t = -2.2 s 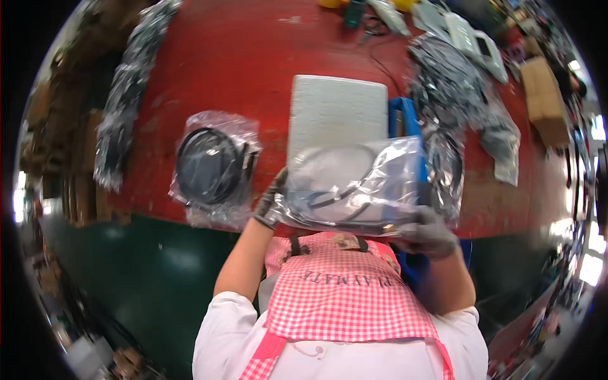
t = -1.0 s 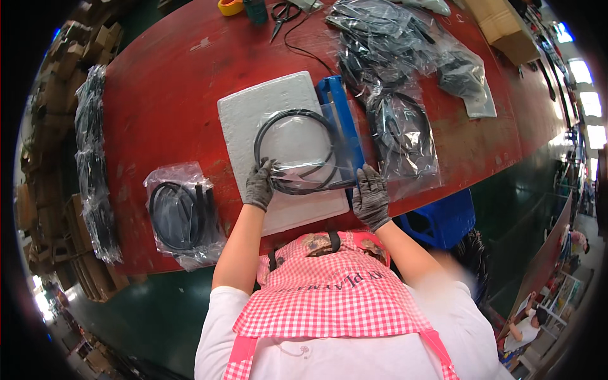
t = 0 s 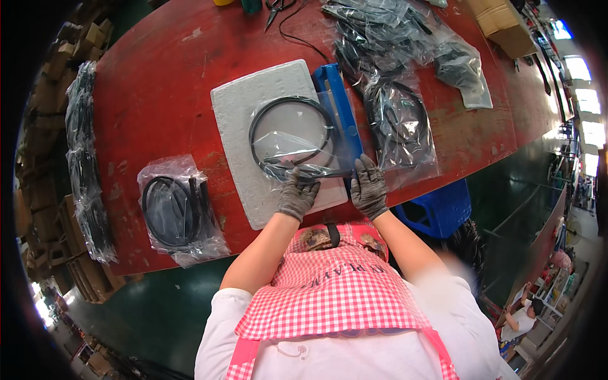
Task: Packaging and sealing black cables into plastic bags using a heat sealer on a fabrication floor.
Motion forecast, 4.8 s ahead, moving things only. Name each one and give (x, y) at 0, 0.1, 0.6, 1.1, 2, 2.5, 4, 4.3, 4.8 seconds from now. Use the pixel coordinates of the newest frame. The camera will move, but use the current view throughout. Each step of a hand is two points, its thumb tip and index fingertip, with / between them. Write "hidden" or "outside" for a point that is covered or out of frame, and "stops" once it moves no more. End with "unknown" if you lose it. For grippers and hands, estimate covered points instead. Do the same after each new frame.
black cable coil in clear bag: (294, 139) (294, 137) (294, 134) (181, 179) (169, 212) (169, 212) (169, 212) (169, 212) hidden
black cable coil in clear bag: (400, 124) (400, 124) (400, 124) (408, 117) (331, 175) (305, 165) (298, 148) (293, 152) (146, 199)
blue heat sealer: (340, 122) (340, 122) (340, 127) (340, 127) (340, 127) (340, 127) (341, 122) (355, 125) (355, 125)
left hand: (297, 168)/(301, 170) (300, 165)/(304, 167) (299, 158)/(301, 161) (154, 203)/(154, 190) (230, 185)/(264, 194) (268, 159)/(269, 155) (287, 175)/(289, 178) (287, 180)/(286, 173) (171, 227)/(170, 222)
right hand: (358, 178)/(360, 160) (358, 178)/(360, 160) (389, 159)/(389, 145) (393, 150)/(388, 152) (442, 158)/(418, 137) (371, 195)/(371, 203) (359, 177)/(360, 159) (407, 157)/(401, 150) (404, 159)/(399, 161)

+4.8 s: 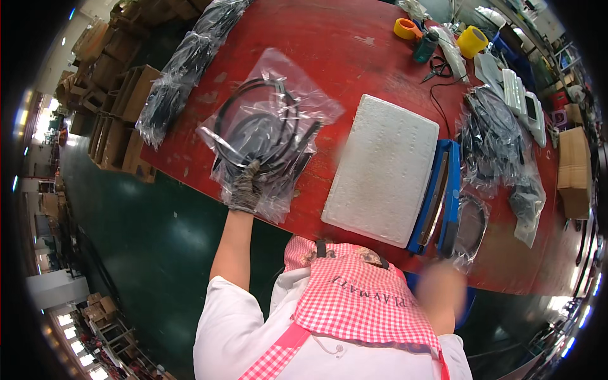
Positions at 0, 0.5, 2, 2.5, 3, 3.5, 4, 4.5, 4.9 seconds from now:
black cable coil in clear bag: (259, 123) (256, 148) (255, 151) (255, 151) (255, 151) (255, 151) hidden hidden hidden
black cable coil in clear bag: (469, 228) (512, 213) (401, 178) (403, 181) (403, 174) (374, 174) (260, 163) (252, 145) (259, 155)
stack of bagged black cables: (260, 155) (260, 155) (260, 155) (260, 155) (260, 155) (260, 155) (260, 155) (266, 156) (272, 166)
left hand: (257, 162)/(257, 158) (261, 178)/(251, 184) (365, 174)/(358, 167) (386, 209)/(387, 212) (398, 197)/(402, 203) (346, 188)/(341, 187) (229, 144)/(232, 140) (246, 129)/(248, 117) (259, 141)/(266, 124)
right hand: (451, 245)/(447, 245) (542, 246)/(532, 241) (423, 237)/(433, 224) (424, 236)/(434, 223) (426, 234)/(438, 221) (410, 244)/(422, 224) (297, 175)/(294, 177) (289, 176)/(315, 171) (293, 183)/(301, 177)

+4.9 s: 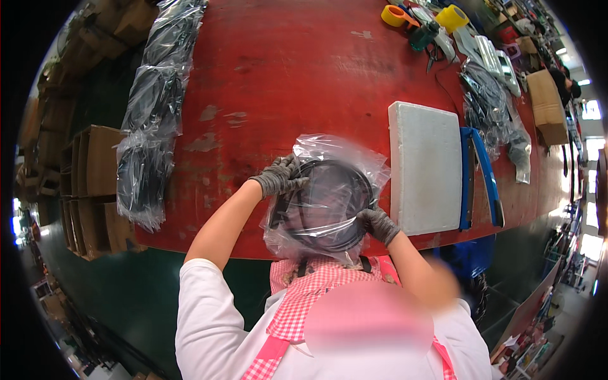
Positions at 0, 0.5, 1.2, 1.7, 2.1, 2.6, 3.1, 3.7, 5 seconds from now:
black cable coil in clear bag: (326, 203) (329, 211) (320, 221) (317, 222) (288, 188) (227, 66) (229, 2) outside hidden
stack of bagged black cables: (326, 203) (327, 212) (319, 214) (317, 213) (290, 184) (237, 70) (235, 5) outside outside
left hand: (304, 182)/(296, 157) (312, 204)/(294, 171) (295, 214)/(281, 206) (309, 260)/(314, 257) (290, 222)/(300, 218) (237, 95)/(244, 95) (231, 14)/(237, 18) (259, 83)/(260, 85) (416, 249)/(412, 238)
right hand: (359, 214)/(359, 203) (359, 219)/(357, 220) (352, 212)/(352, 203) (349, 216)/(345, 210) (324, 183)/(320, 185) (298, 75)/(290, 83) (272, 133)/(281, 112) (268, 132)/(277, 111) (485, 145)/(481, 147)

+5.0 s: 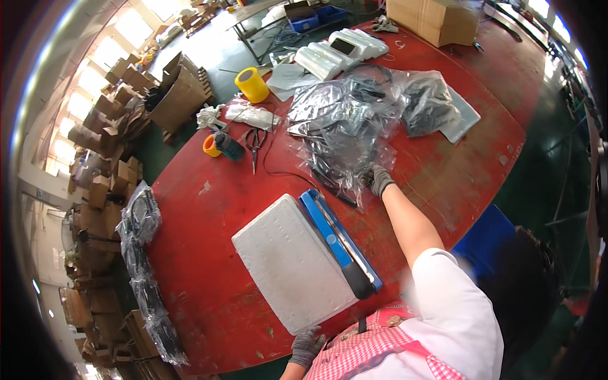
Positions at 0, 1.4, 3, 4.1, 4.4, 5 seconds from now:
black cable coil in clear bag: (350, 166) (310, 306) (305, 263) (309, 264) (257, 291) (250, 319)
black cable coil in clear bag: hidden hidden hidden hidden (359, 163) (323, 190)
left hand: (325, 337)/(319, 328) (277, 301)/(280, 301) (298, 288)/(298, 285) (298, 287)/(301, 282) (253, 315)/(255, 310) (288, 317)/(296, 317)
right hand: (371, 162)/(367, 169) (370, 312)/(376, 319) (358, 285)/(353, 268) (371, 228)/(372, 226) (366, 195)/(367, 199) (304, 154)/(311, 162)

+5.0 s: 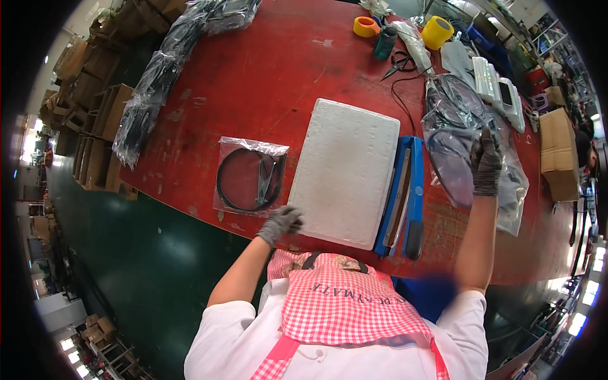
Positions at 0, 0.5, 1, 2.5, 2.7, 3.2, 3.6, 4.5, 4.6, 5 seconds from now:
black cable coil in clear bag: (465, 161) (342, 222) (366, 187) (362, 170) (360, 169) (287, 178) (251, 183) (251, 177) stops
black cable coil in clear bag: hidden hidden hidden (450, 158) (450, 158) (452, 158) (461, 129) (351, 209) (361, 199) (356, 188)
left hand: (301, 209)/(303, 215) (305, 200)/(307, 194) (339, 162)/(339, 163) (360, 201)/(362, 207) (358, 202)/(358, 205) (255, 192)/(254, 190) (221, 184)/(216, 179) (325, 172)/(325, 175) (337, 164)/(336, 166) (339, 154)/(337, 156)
right hand: (484, 132)/(481, 141) (385, 276)/(383, 283) (418, 234)/(418, 236) (391, 238)/(401, 221) (403, 229)/(408, 216) (441, 176)/(439, 182) (482, 151)/(478, 159) (384, 255)/(381, 263) (393, 245)/(391, 249) (396, 230)/(412, 215)

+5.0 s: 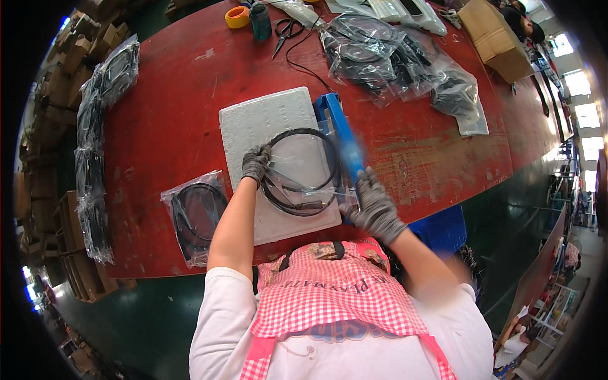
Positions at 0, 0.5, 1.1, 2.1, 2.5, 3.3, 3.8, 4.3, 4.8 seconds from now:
black cable coil in clear bag: (299, 172) (300, 172) (301, 172) (193, 203) (201, 213) stops
black cable coil in clear bag: hidden hidden hidden (385, 74) (391, 90) (309, 195) (310, 174) (299, 169) (298, 168)
left hand: (269, 147)/(268, 149) (266, 166)/(268, 168) (270, 163)/(270, 164) (192, 238)/(193, 235) (214, 234)/(214, 236) (284, 218)/(283, 209) (277, 165)/(277, 169) (264, 162)/(263, 166) (291, 212)/(290, 212)
right hand: (354, 194)/(365, 172) (351, 206)/(355, 186) (351, 206)/(355, 186) (386, 94)/(387, 101) (413, 84)/(409, 95) (373, 226)/(367, 237) (375, 208)/(371, 213) (350, 205)/(357, 181) (352, 205)/(354, 186)

